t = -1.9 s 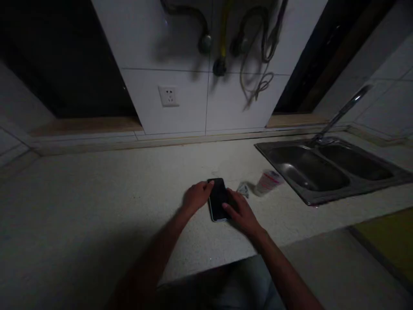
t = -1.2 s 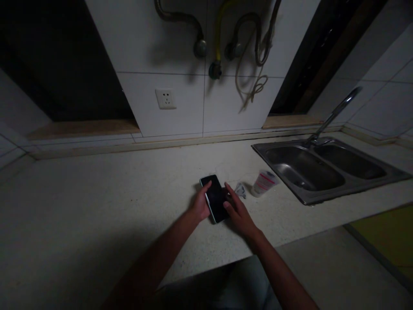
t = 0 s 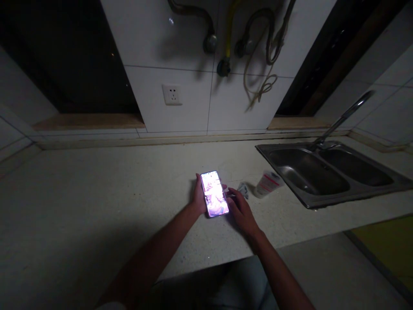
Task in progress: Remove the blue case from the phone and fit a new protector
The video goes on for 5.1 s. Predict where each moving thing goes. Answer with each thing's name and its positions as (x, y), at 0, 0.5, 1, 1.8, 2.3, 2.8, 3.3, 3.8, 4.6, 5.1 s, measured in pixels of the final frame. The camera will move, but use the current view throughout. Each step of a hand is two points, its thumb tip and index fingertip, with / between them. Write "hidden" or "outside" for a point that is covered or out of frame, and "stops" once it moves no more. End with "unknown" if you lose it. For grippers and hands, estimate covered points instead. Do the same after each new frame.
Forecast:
black smartphone: (214, 194) (215, 193) (217, 192) (211, 193) (212, 193) (215, 182) (213, 187) (210, 189) (214, 198) (217, 200)
blue phone case: hidden hidden hidden hidden hidden (219, 179) (214, 182) (210, 184) (213, 190) (216, 191)
left hand: (198, 175)/(220, 180) (198, 174)/(220, 181) (211, 177)/(211, 183) (204, 174)/(208, 182) (205, 173)/(209, 181) (224, 189)/(211, 174) (217, 187)/(214, 183) (212, 186)/(213, 182) (212, 203)/(220, 187) (218, 205)/(225, 186)
right hand: (228, 199)/(227, 190) (228, 198)/(223, 199) (230, 195)/(226, 202) (223, 201)/(216, 201) (221, 204)/(214, 201) (222, 196)/(219, 193) (221, 202)/(214, 186) (217, 203)/(209, 185) (228, 207)/(214, 195) (235, 209)/(219, 194)

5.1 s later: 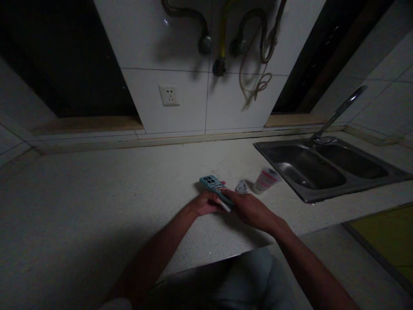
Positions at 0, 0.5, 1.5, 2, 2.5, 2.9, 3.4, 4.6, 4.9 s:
black smartphone: (217, 197) (215, 197) (200, 182) (190, 180) (190, 183) (191, 184) (191, 185) (188, 189) (189, 194)
blue phone case: (216, 189) (216, 189) (233, 187) (225, 194) (216, 199) stops
left hand: (218, 202)/(224, 184) (213, 199)/(222, 183) (211, 175)/(208, 177) (199, 183)/(187, 177) (202, 184)/(186, 175) (202, 184)/(185, 172) (202, 184)/(184, 174) (193, 186)/(183, 180) (193, 184)/(182, 183)
right hand: (235, 206)/(219, 191) (229, 206)/(224, 197) (234, 199)/(239, 192) (227, 205)/(236, 191) (226, 203)/(228, 205) (226, 202)/(227, 205) (226, 202)/(227, 202) stops

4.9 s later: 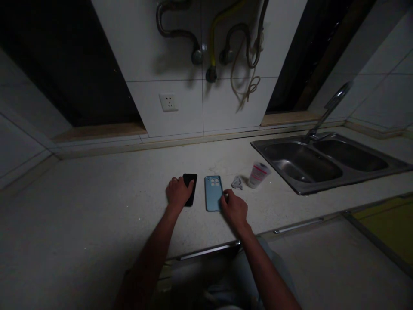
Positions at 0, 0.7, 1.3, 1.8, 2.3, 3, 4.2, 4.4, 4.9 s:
small white wipe: (237, 183) (237, 183) (233, 184) (234, 188) (230, 189) (223, 198) (227, 201) (229, 202) (232, 206)
left hand: (192, 181)/(182, 181) (196, 185)/(193, 177) (199, 182)/(200, 177) (219, 194)/(217, 177) (230, 189)/(226, 190) (230, 193)/(220, 194) (234, 199)/(224, 198) (234, 200)/(224, 199) (233, 201)/(229, 202)
right hand: (224, 196)/(224, 195) (224, 195)/(224, 193) (233, 192)/(232, 193) (242, 185)/(239, 188) (245, 188)/(242, 186) (231, 196)/(230, 201) (233, 197)/(231, 191) (235, 198)/(234, 196) (241, 197)/(240, 199)

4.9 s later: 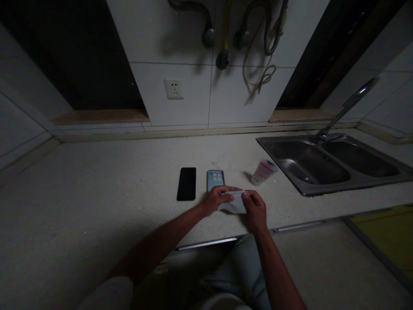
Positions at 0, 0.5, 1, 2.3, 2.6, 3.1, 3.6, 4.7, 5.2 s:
small white wipe: (234, 202) (235, 199) (241, 198) (222, 197) (223, 205) hidden hidden (224, 197) (225, 200)
white and pink tube: (263, 172) (263, 172) (263, 172) (265, 177) (256, 184) (247, 193) (243, 191) (268, 185) (252, 186)
left hand: (236, 198)/(231, 198) (231, 194)/(240, 189) (233, 192)/(238, 187) (231, 190)/(232, 184) (236, 194)/(236, 188) (244, 209)/(242, 200) (241, 215)/(239, 201) (229, 187)/(228, 183) (226, 192)/(229, 184)
right hand: (244, 194)/(242, 196) (241, 188)/(238, 190) (239, 189)/(238, 187) (263, 175)/(265, 174) (256, 186)/(255, 179) (250, 193)/(247, 190) (246, 187)/(245, 189) (263, 184)/(268, 177) (246, 187)/(249, 185)

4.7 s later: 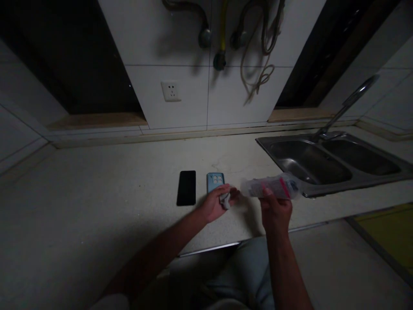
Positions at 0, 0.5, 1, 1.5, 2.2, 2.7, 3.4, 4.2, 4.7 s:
blue phone case: (216, 187) (216, 187) (216, 187) (216, 187) (216, 187) (216, 187) (216, 187) (217, 191) (227, 206)
small white wipe: (225, 201) (227, 204) (225, 208) (224, 207) (223, 205) (223, 204) (225, 198) (232, 195) (235, 193)
white and pink tube: (270, 188) (253, 189) (267, 189) (255, 189) (255, 180) (264, 177) stops
left hand: (229, 191)/(229, 186) (227, 195)/(230, 187) (229, 201)/(236, 188) (230, 204)/(236, 191) (230, 202)/(234, 186) (229, 200)/(232, 186) (221, 181)/(225, 177) (214, 190)/(214, 177) (226, 200)/(230, 192)
right hand: (265, 187)/(270, 180) (247, 190)/(250, 188) (268, 187)/(267, 186) (244, 192)/(253, 185) (246, 183)/(250, 178) (257, 177)/(263, 174) (219, 201)/(217, 192) (230, 195)/(229, 192) (234, 194)/(236, 188)

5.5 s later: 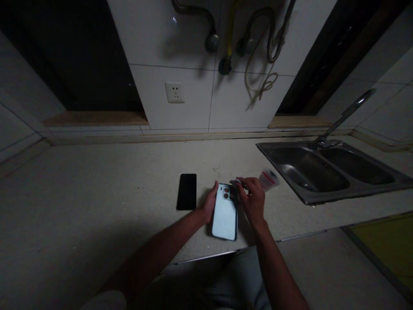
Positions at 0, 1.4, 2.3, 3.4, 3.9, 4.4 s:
small white wipe: (236, 183) (228, 191) (226, 210) (218, 218) (226, 202) hidden
right hand: (236, 183)/(234, 181) (231, 195)/(227, 193) (229, 227)/(223, 228) (219, 232)/(212, 234) (232, 205)/(225, 202) (219, 198)/(212, 195)

